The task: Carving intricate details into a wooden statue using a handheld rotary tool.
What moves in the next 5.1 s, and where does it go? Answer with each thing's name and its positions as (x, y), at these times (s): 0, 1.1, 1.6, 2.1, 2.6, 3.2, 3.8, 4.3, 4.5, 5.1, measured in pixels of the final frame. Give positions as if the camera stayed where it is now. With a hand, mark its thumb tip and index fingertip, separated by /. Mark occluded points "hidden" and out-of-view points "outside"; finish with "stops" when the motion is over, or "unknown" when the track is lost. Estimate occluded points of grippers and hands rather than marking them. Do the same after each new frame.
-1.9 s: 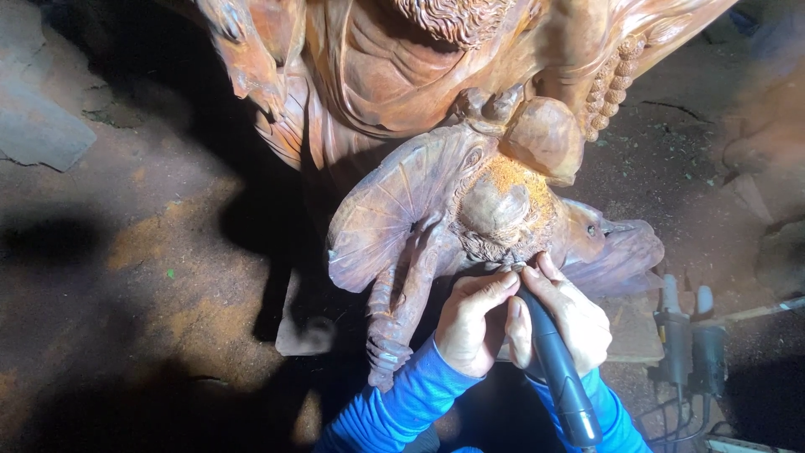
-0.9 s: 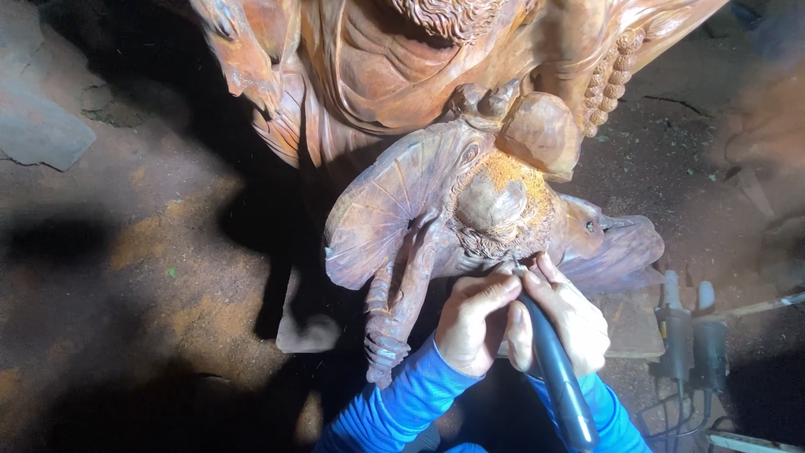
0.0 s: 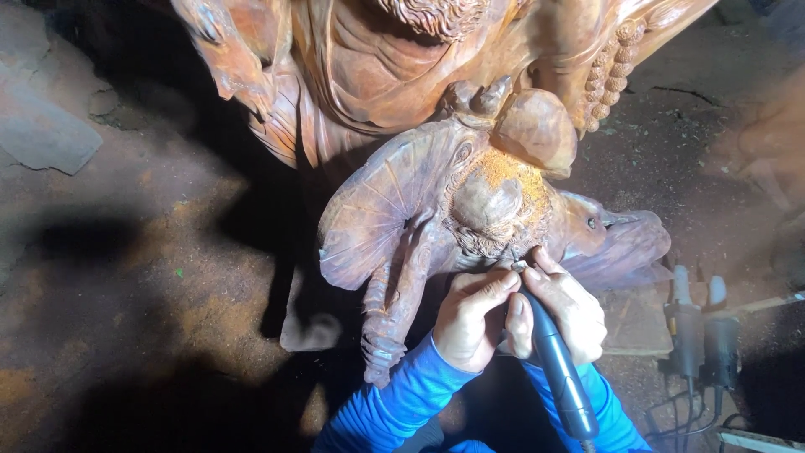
dark handheld rotary tool: (555, 354) (649, 390) (568, 357) (555, 352) (559, 358) (564, 357) (567, 362) (564, 354) stops
left hand: (516, 278)/(505, 305) (587, 322)/(602, 295) (527, 277)/(535, 285) (521, 274)/(530, 274) (510, 273)/(524, 281) (519, 272)/(533, 279) (524, 275)/(537, 285) (501, 280)/(523, 271) (507, 279)/(528, 278) (505, 285)/(525, 264)
right hand: (522, 296)/(532, 274) (609, 354)/(600, 314) (528, 303)/(534, 282) (517, 293)/(526, 272) (511, 299)/(519, 276) (513, 299)/(519, 272) (521, 304)/(524, 275) (514, 295)/(516, 275) (523, 296)/(525, 273) (523, 304)/(520, 282)

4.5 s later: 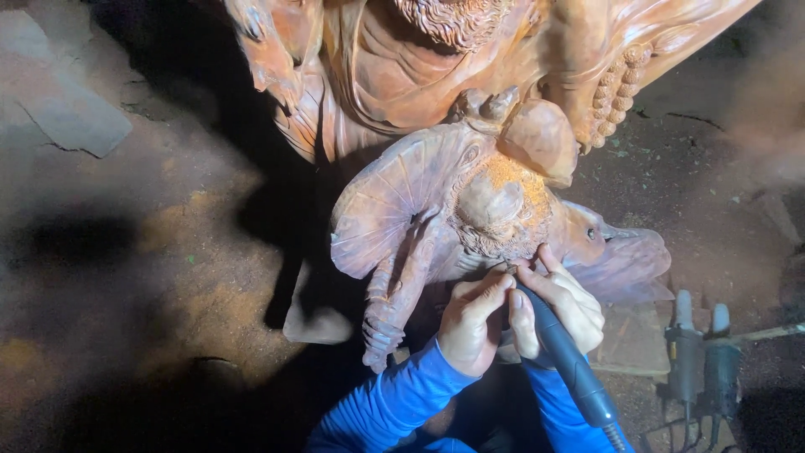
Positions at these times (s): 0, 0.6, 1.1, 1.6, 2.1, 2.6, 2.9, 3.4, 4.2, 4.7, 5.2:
dark handheld rotary tool: (562, 349) (561, 350) (560, 352) (589, 388) (594, 430) outside (615, 452) outside (492, 411) (492, 405) (495, 403)
left hand: (507, 277)/(527, 278) (505, 283)/(526, 265) (502, 282)/(524, 268) (540, 317)/(557, 322) (566, 376)/(577, 365) (581, 408)/(594, 392) (582, 406)/(596, 389) (572, 410)/(584, 391) (421, 378)/(421, 315) (423, 374)/(420, 316) (435, 373)/(425, 318)
right hand: (520, 292)/(524, 271) (520, 299)/(519, 279) (521, 298)/(519, 280) (556, 339)/(552, 316) (586, 431)/(594, 399) (600, 447)/(588, 398) (605, 447)/(597, 409) (595, 451)/(580, 398) (449, 398)/(439, 357) (451, 393)/(441, 353) (461, 393)/(449, 354)

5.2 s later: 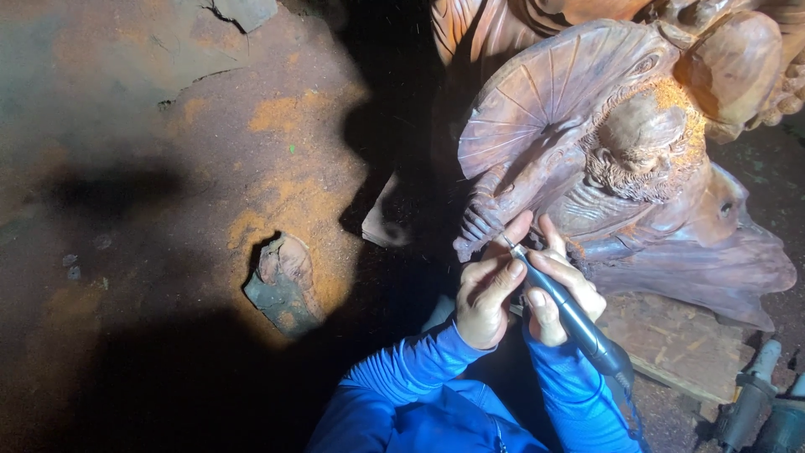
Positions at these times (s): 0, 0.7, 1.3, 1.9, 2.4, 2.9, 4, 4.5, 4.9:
dark handheld rotary tool: (567, 310) (556, 308) (547, 312) (576, 348) (536, 322) (530, 317) (663, 437) (745, 395) (742, 384)
left hand: (519, 264)/(522, 217) (514, 259)/(521, 216) (502, 262)/(517, 219) (524, 292)/(544, 289) (495, 273)/(503, 229) (493, 263)/(505, 230) (587, 379)/(607, 361) (515, 394)/(510, 394) (549, 385)/(549, 378)
right hand: (535, 293)/(533, 259) (523, 291)/(526, 256) (510, 296)/(512, 261) (531, 316)/(530, 288) (499, 302)/(502, 268) (491, 292)/(500, 262) (643, 436)/(673, 414) (751, 377)/(770, 370) (747, 368)/(758, 358)

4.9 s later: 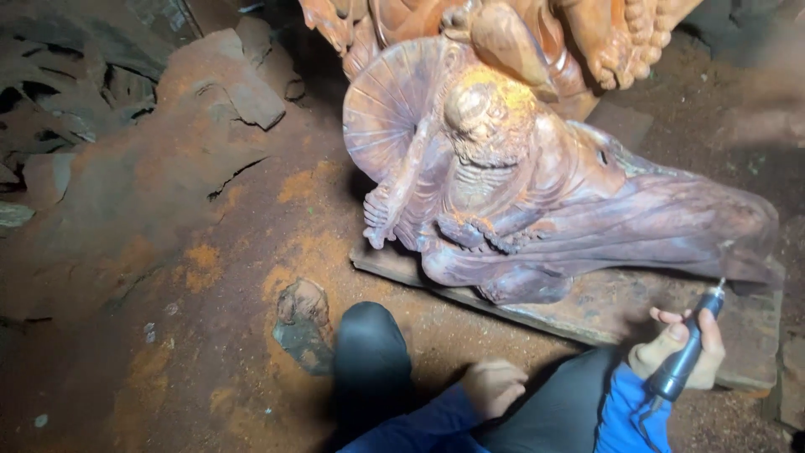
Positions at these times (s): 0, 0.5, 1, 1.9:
dark handheld rotary tool: (689, 345) (780, 204) (719, 196) (763, 318)
carved wooden statue of bearded man with round hat: (489, 174) (489, 174) (477, 175) (500, 186)
left hand: (524, 387)/(524, 381) (318, 108)/(330, 104) (364, 90)/(353, 115) (363, 80)/(368, 82)
right hand: (684, 326)/(704, 315) (768, 180)/(803, 161) (704, 170)/(726, 154) (773, 266)/(732, 247)

